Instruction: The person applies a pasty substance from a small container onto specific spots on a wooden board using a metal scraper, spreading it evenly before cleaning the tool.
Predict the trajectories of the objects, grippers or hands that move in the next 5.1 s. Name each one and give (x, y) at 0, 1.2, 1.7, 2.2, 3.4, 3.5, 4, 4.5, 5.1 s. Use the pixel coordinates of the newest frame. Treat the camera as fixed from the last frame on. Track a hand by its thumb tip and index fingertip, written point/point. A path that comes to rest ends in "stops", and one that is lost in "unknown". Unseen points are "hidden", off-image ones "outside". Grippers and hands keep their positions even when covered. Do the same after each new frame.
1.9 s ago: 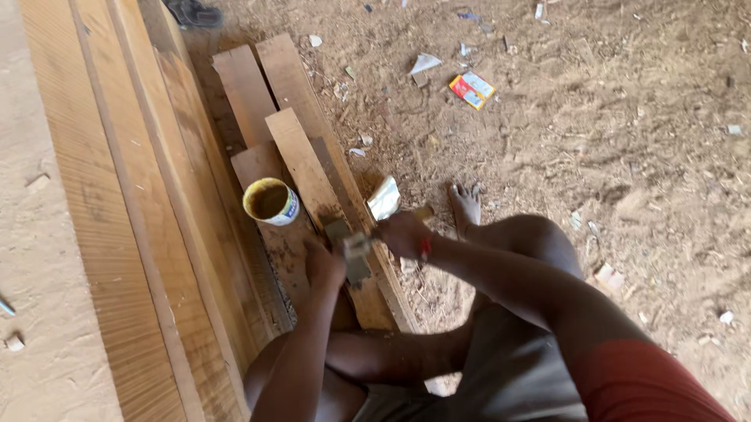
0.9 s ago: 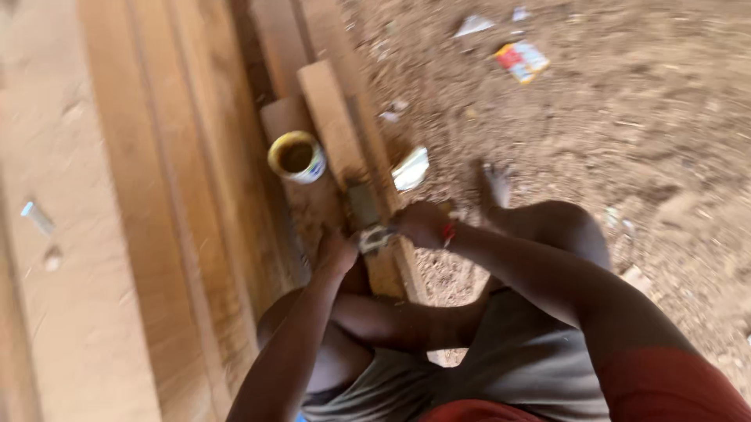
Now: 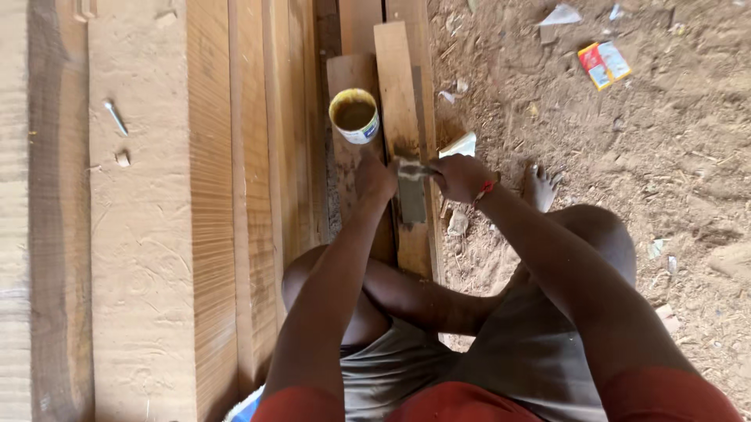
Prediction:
wide metal chisel-like scraper: (441, 173) (448, 176) (445, 176) (445, 200) (440, 200) (437, 196) (444, 199) (442, 165) (442, 178)
left hand: (396, 156)/(366, 146) (403, 162)/(370, 152) (397, 166)/(383, 167) (402, 205)/(381, 198) (398, 194)/(375, 189) (396, 194)/(373, 188) (401, 193)/(381, 182) (403, 156)/(384, 157) (395, 168)/(386, 168)
right hand: (435, 175)/(434, 171) (444, 180)/(438, 175) (439, 177)/(433, 171) (442, 210)/(437, 202) (444, 200)/(435, 193) (443, 202)/(428, 195) (446, 201)/(436, 195) (442, 176)/(439, 173) (438, 183)/(429, 178)

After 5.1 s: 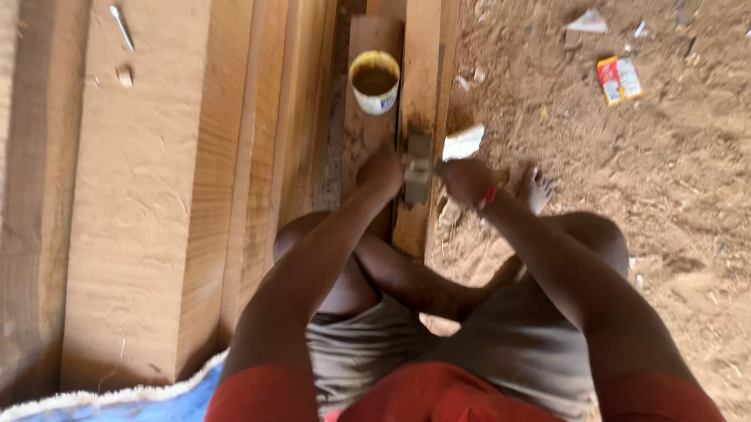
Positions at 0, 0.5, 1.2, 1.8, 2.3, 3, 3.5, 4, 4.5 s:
wide metal chisel-like scraper: (451, 171) (451, 161) (462, 192) (482, 158) (457, 158) (453, 150) stops
left hand: (406, 152)/(395, 151) (413, 143)/(398, 142) (419, 162)/(401, 150) (440, 131)/(444, 133) (439, 114)/(447, 123) (441, 123)/(443, 117) (430, 112)/(433, 120) (424, 109)/(432, 117) (421, 107)/(431, 113)
right hand: (445, 176)/(436, 169) (443, 166)/(426, 150) (455, 198)/(457, 192) (481, 150)/(469, 152) (458, 148)/(444, 155) (459, 135)/(445, 143) (452, 140)/(434, 151) (452, 137)/(435, 152) (442, 147)/(432, 152)

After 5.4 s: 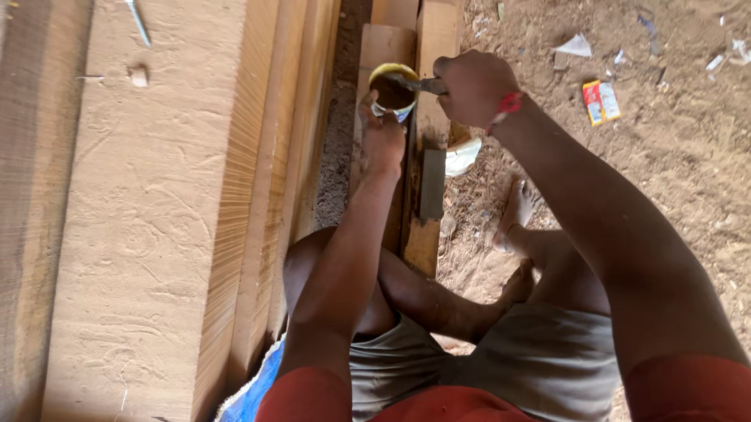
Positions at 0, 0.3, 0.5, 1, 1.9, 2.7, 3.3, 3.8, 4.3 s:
wide metal chisel-like scraper: (439, 86) (423, 86) (425, 88) (434, 93) (518, 137) (539, 145) (529, 143) (522, 142) (513, 147)
small white tub with yellow rim: (393, 93) (392, 91) (393, 92) (393, 94) (410, 100) stops
left hand: (389, 114)/(372, 92) (391, 108)/(374, 90) (392, 106)/(374, 88) (394, 107)/(375, 91) (390, 108)/(392, 95) (392, 106)/(386, 110) (412, 87)/(410, 85) (429, 91)/(423, 94) (413, 81)/(408, 83)
right hand: (446, 98)/(445, 84) (427, 97)/(421, 83) (425, 98)/(418, 85) (426, 104)/(425, 92) (535, 153)/(530, 144) (556, 159)/(548, 150) (546, 157)/(536, 151) (535, 156)/(529, 148) (526, 157)/(521, 149)

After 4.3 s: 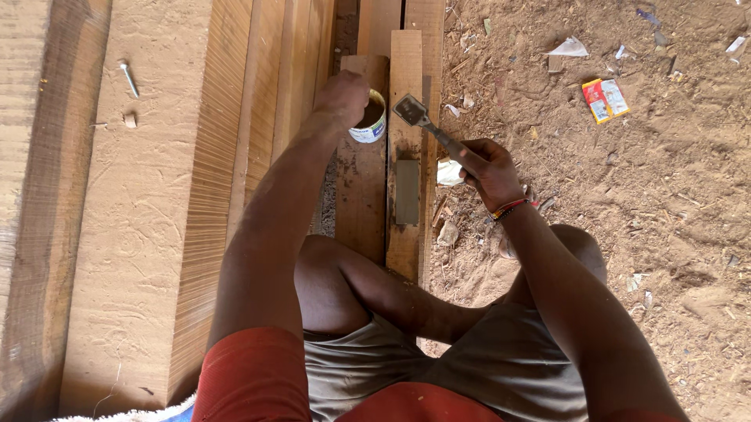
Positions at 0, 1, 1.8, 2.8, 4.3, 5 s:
wide metal chisel-like scraper: (451, 144) (456, 142) (450, 148) (439, 172) (436, 174) (434, 204)
left hand: (358, 99)/(356, 102) (434, 165)/(449, 129) (410, 149)/(416, 118) (403, 166)/(419, 155) (398, 172)/(379, 163) (395, 200)/(380, 189)
right hand: (461, 152)/(461, 146) (468, 149)/(469, 147) (468, 158)/(468, 154) (459, 174)/(455, 172) (430, 182)/(433, 186) (433, 209)/(422, 204)

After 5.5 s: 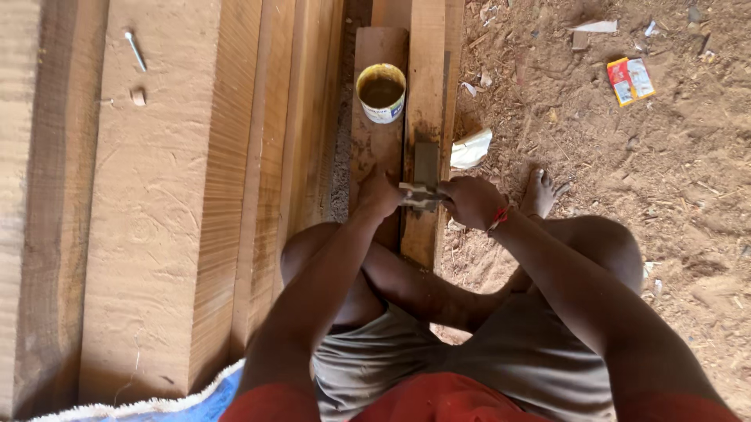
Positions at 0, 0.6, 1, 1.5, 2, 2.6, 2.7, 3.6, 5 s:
wide metal chisel-like scraper: (448, 197) (450, 178) (451, 192) (450, 174) (449, 173) (446, 178) (447, 198) (453, 198) (452, 205)
left hand: (406, 185)/(382, 168) (409, 165)/(379, 138) (414, 173)/(390, 146) (409, 161)/(382, 134) (413, 160)/(382, 140) (413, 180)/(385, 147) (411, 191)/(385, 161) (414, 188)/(386, 165) (415, 192)/(391, 179)
right hand: (443, 193)/(437, 187) (444, 185)/(447, 185) (441, 195)/(443, 197) (439, 176)/(439, 175) (438, 176)/(444, 174) (432, 181)/(433, 178) (434, 203)/(437, 198) (439, 200)/(445, 202) (439, 210)/(443, 204)

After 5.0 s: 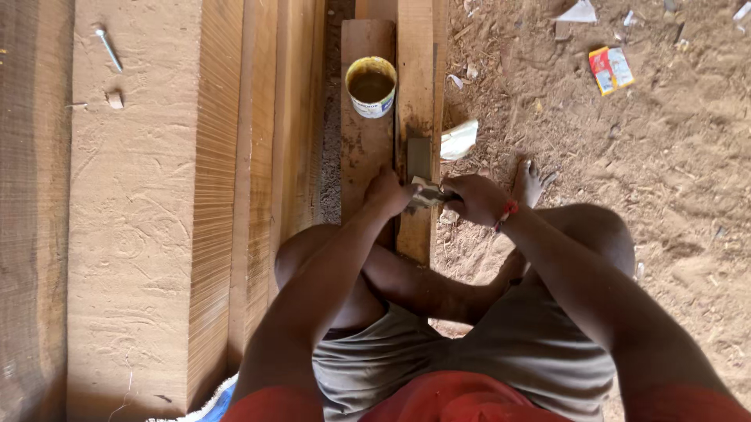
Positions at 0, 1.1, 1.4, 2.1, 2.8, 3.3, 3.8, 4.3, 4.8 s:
wide metal chisel-like scraper: (458, 197) (459, 175) (455, 192) (455, 145) (447, 200) (442, 187) (452, 193) (450, 188) (448, 194)
left hand: (420, 185)/(395, 171) (415, 159)/(397, 149) (419, 179)/(393, 159) (409, 142)/(378, 131) (423, 180)/(421, 180) (416, 174)/(415, 171) (422, 174)/(387, 146) (416, 169)/(380, 145) (416, 171)/(384, 152)
right hand: (444, 202)/(447, 196) (444, 172)/(452, 179) (442, 196)/(443, 197) (440, 150)/(443, 146) (439, 201)/(441, 199) (440, 190)/(441, 185) (445, 194)/(443, 191) (439, 192)/(441, 189) (438, 198)/(442, 200)

